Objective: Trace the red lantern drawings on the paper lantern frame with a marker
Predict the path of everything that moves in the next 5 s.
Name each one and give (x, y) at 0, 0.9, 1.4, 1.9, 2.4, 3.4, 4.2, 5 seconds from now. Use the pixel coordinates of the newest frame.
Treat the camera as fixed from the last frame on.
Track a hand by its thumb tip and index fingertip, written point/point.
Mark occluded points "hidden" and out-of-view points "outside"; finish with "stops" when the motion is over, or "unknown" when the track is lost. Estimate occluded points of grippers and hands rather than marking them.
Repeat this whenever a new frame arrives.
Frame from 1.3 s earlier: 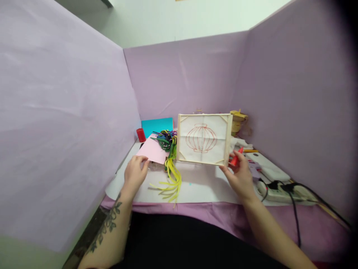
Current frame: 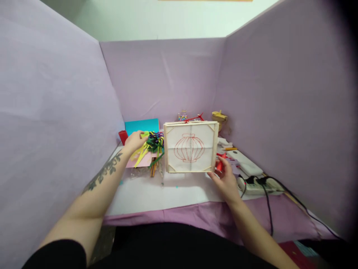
wooden-framed paper lantern: (191, 147) (187, 133) (188, 136) stops
red marker: (221, 164) (237, 155) (200, 164) (193, 160) (193, 159) (193, 161) (193, 162) (196, 160)
left hand: (147, 139)/(145, 136) (169, 159)/(167, 155) (168, 162)/(166, 157) (168, 164)/(166, 159) stops
right hand: (209, 170)/(217, 156) (223, 155)/(229, 150) (190, 162)/(189, 159) (189, 159)/(188, 156) (189, 159)/(187, 156) (188, 160)/(187, 158) (188, 162)/(187, 161) (191, 159)/(190, 156)

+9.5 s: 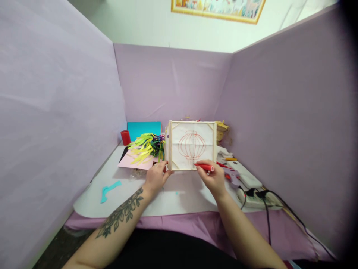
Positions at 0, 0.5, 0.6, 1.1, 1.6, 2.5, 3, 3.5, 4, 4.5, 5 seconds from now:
red marker: (205, 167) (203, 165) (204, 167) (203, 168) (199, 172) (200, 173) (201, 174) (205, 169) (206, 170) stops

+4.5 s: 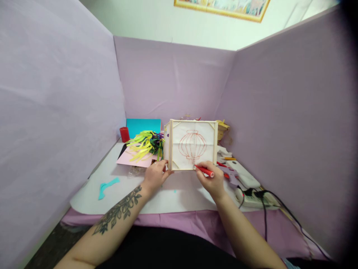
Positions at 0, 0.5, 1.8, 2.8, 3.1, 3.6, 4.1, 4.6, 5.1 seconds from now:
red marker: (205, 171) (208, 171) (208, 168) (206, 166) (206, 165) (208, 166) stops
right hand: (199, 168)/(198, 167) (200, 168)/(200, 168) (201, 167)/(200, 166) (201, 165)/(199, 163) (201, 164)/(199, 162) (201, 166)/(200, 164) (202, 163)/(201, 160) (202, 163)/(200, 161) (203, 164)/(202, 164)

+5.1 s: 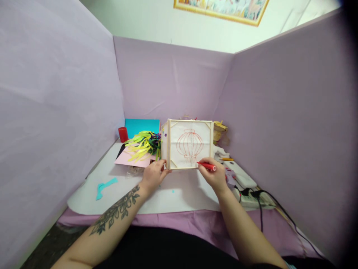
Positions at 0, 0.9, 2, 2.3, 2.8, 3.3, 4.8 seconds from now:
wooden-framed paper lantern: (189, 144) (189, 144) (190, 156) (194, 149) (192, 136) (192, 141) (192, 142)
red marker: (208, 166) (201, 166) (224, 184) (224, 162) (220, 129) (219, 155) (191, 164)
left hand: (169, 169)/(166, 164) (169, 169)/(166, 164) (166, 179)/(163, 174) (171, 169)/(167, 167) (174, 141)/(171, 144) (169, 162)/(167, 162) (170, 164)/(167, 157)
right hand: (201, 165)/(200, 164) (195, 164)/(194, 162) (210, 186)/(222, 174) (214, 160)/(222, 153) (211, 132)/(215, 126) (210, 155)/(215, 149) (187, 162)/(186, 160)

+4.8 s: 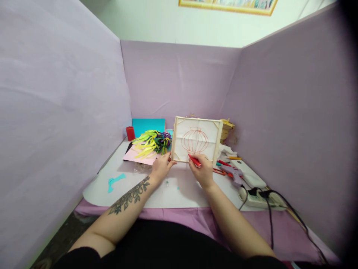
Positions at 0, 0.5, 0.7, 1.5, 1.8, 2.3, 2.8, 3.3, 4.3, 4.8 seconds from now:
red marker: (195, 161) (194, 162) (197, 161) (195, 162) (196, 163) (200, 163) (198, 161) (198, 162) (203, 161) (201, 162)
right hand: (191, 160)/(190, 158) (190, 161)/(189, 160) (192, 160)/(192, 158) (191, 161)/(190, 160) (192, 161)/(192, 161) (194, 160)/(195, 160) stops

